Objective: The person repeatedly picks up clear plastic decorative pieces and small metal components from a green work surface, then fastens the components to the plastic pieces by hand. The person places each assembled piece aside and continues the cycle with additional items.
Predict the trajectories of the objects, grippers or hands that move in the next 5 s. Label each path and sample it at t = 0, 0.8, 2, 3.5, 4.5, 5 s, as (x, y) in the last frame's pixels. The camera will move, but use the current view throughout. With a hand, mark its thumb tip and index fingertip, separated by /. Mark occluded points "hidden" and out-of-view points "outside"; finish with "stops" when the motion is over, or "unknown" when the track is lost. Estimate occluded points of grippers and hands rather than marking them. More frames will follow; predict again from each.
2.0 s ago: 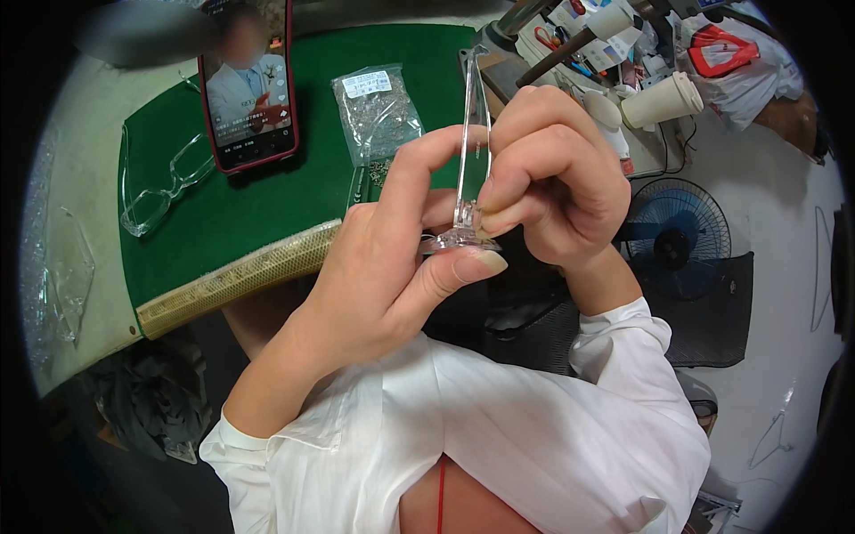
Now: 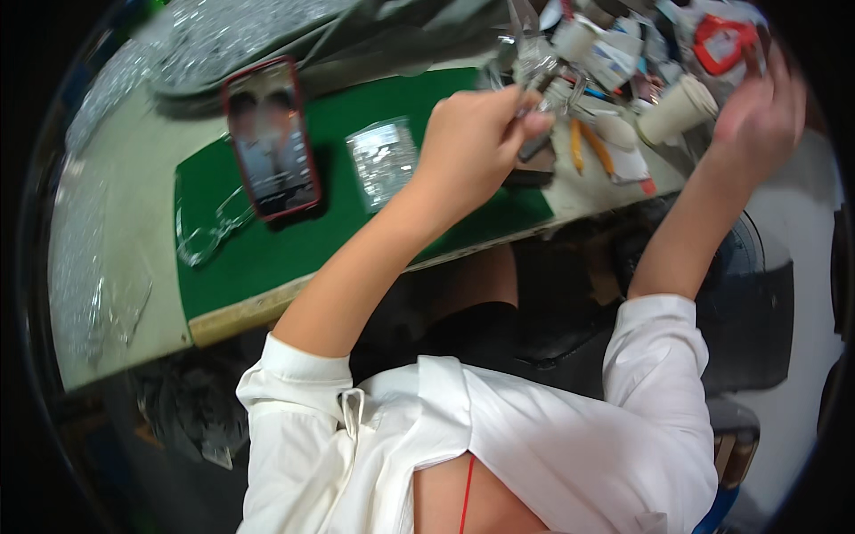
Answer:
clear plastic eyeglass frame: (532, 69) (140, 333) (126, 283) stops
clear plastic eyeglass frame: (214, 230) (214, 230) (201, 208) (191, 260) (445, 251) (446, 253)
left hand: (526, 121)/(521, 113) (114, 370)/(119, 357) (195, 194)/(198, 204) (206, 263)/(197, 235) (425, 261)/(439, 246) (424, 263)/(438, 248)

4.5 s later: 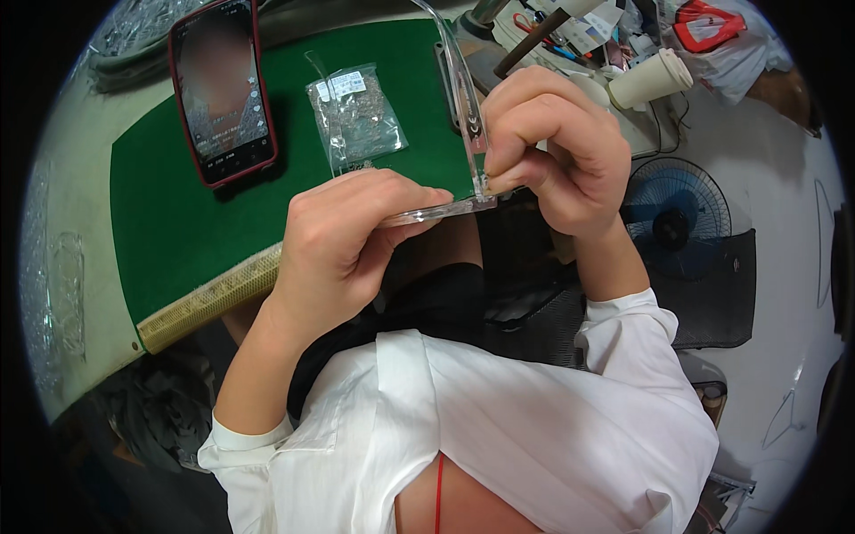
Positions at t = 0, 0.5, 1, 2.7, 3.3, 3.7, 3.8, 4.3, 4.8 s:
clear plastic eyeglass frame: (448, 203) (450, 205) (453, 207) (517, 32) (545, 21) (527, 38) (463, 54) (134, 380) (150, 365)
left hand: (411, 218)/(434, 199) (410, 221)/(432, 202) (410, 226)/(439, 204) (542, 60)/(541, 50) (563, 40)/(561, 31) (551, 64)/(551, 12) (481, 114)/outside (70, 329)/(44, 302) (158, 378)/(106, 250)
right hand: (480, 164)/(493, 154) (482, 167)/(494, 155) (485, 170)/(492, 155) (621, 56)/(605, 59) unknown

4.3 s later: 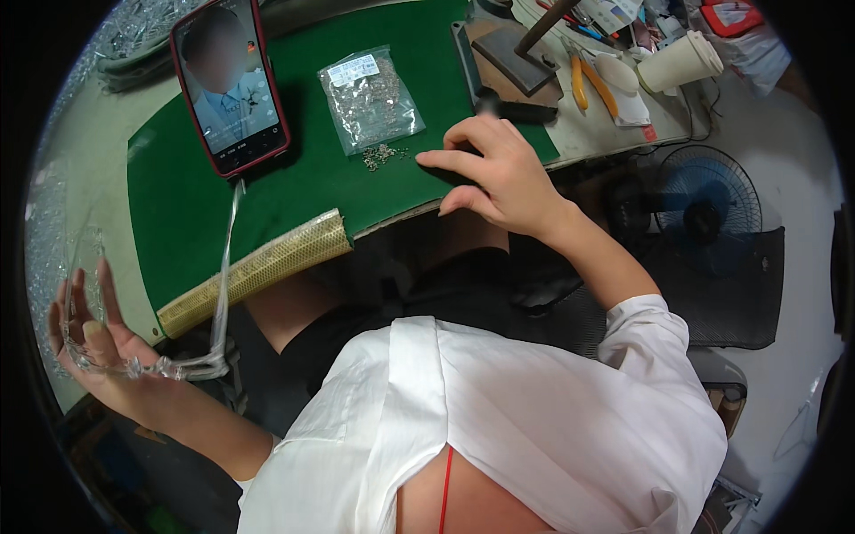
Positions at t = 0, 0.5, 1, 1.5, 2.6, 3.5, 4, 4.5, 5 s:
clear plastic eyeglass frame: (154, 360) (168, 342) (192, 321) (204, 325) (452, 218) (454, 220) (460, 207) (467, 208) (466, 199)
left hand: (88, 318)/(63, 294) (166, 365)/(119, 244) (177, 367)/(145, 206) (202, 362)/(159, 199) (496, 244)/(443, 114) (503, 248)/(449, 115) (502, 233)/(456, 104) (511, 238)/(457, 102) (512, 225)/(461, 97)
right hand: (442, 208)/(429, 155) (430, 160)/(434, 149) (431, 154)/(432, 142) (425, 157)/(430, 148) (458, 188)/(470, 164) (468, 174)/(472, 158) (465, 182)/(481, 154) (476, 168)/(487, 138) (478, 165)/(494, 138)

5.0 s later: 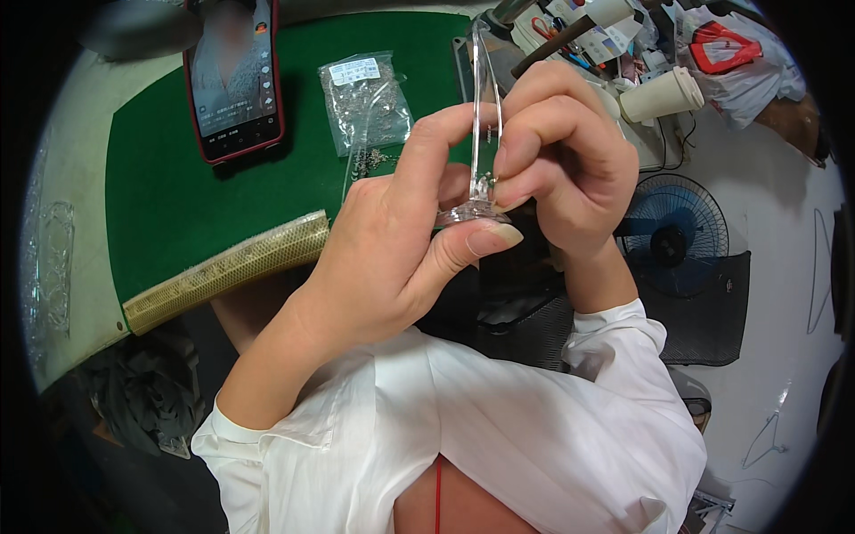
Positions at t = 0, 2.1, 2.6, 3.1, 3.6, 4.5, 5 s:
clear plastic eyeglass frame: (470, 207) (544, 21) (67, 308) hidden hidden hidden hidden
left hand: (520, 233)/(468, 109) (530, 63)/(515, 58) (63, 365)/(73, 348) (101, 55)/(106, 52) unknown

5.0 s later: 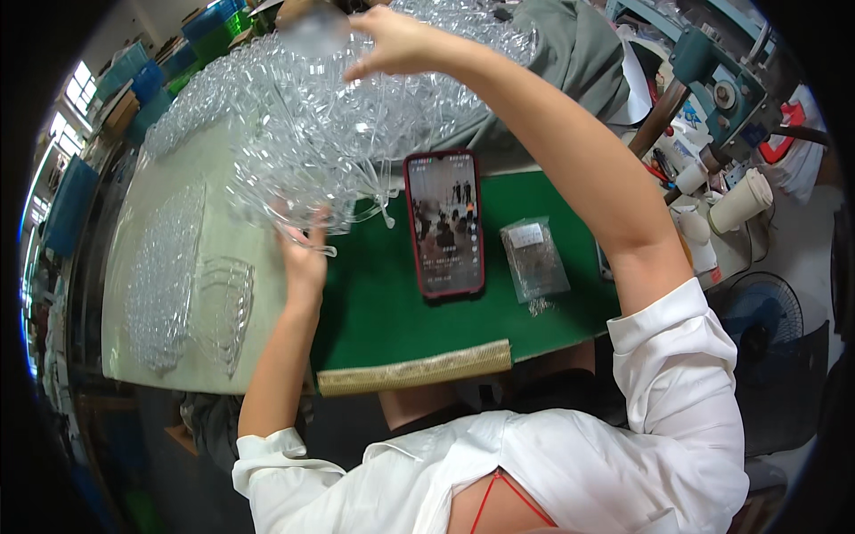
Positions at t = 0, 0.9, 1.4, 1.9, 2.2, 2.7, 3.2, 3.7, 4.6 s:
bunch of clear eyeglass frames: (314, 140) (345, 201) stops
clear plastic eyeglass frame: hidden (437, 384) (469, 436) (427, 393) (444, 372) (437, 370) (454, 391) (580, 351) (607, 350)
left hand: (324, 211)/(281, 190) (321, 442)/(388, 303) (504, 504)/(507, 415) (482, 401)/(455, 381) (472, 376)/(472, 341) (460, 373)/(458, 345) (470, 373)/(472, 342) (565, 355)/(581, 344) (584, 355)/(600, 346)
right hand: (348, 70)/(338, 26) (449, 370)/(453, 313) (553, 333)/(547, 310) (580, 319)/(575, 314) (575, 313)/(575, 309) (568, 312)/(574, 308) (565, 311)/(572, 310) (619, 298)/(619, 295) (626, 347)/(634, 325)

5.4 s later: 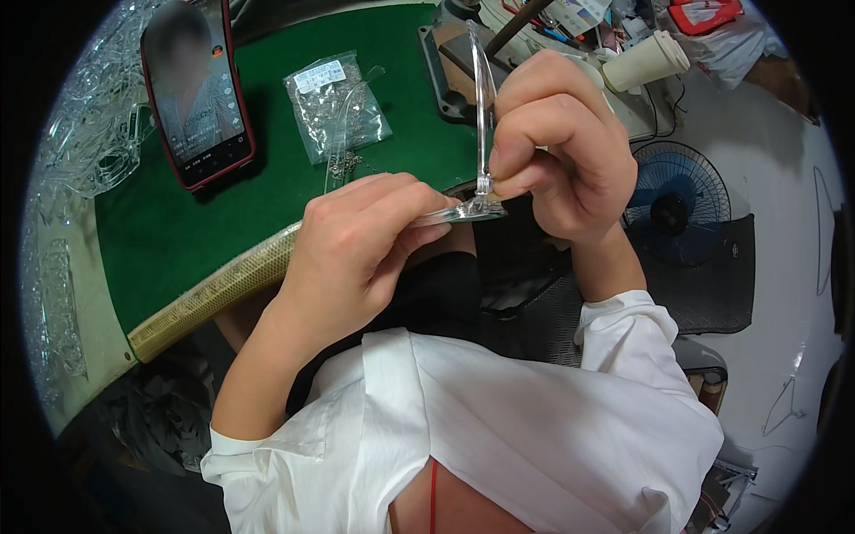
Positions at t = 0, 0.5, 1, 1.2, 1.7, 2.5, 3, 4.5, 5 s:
clear plastic eyeglass frame: (461, 207) (472, 201) (468, 201) (473, 201) (469, 201) (473, 191) (509, 56) outside (160, 386)
left hand: (429, 227)/(440, 211) (434, 231)/(457, 211) (434, 220)/(447, 200) (443, 228)/(458, 208) (437, 218)/(455, 194) (437, 207)/(458, 186) (492, 100)/(490, 84) (441, 20)/outside (68, 375)/(68, 305)
right hand: (479, 193)/(491, 148) (495, 166)/(501, 135) (490, 170)/(501, 135) (495, 161)/(501, 128) (495, 156)/(505, 134) (492, 148)/(511, 115) (542, 61)/(525, 44) (638, 47)/(635, 22) (384, 179)/(395, 163)

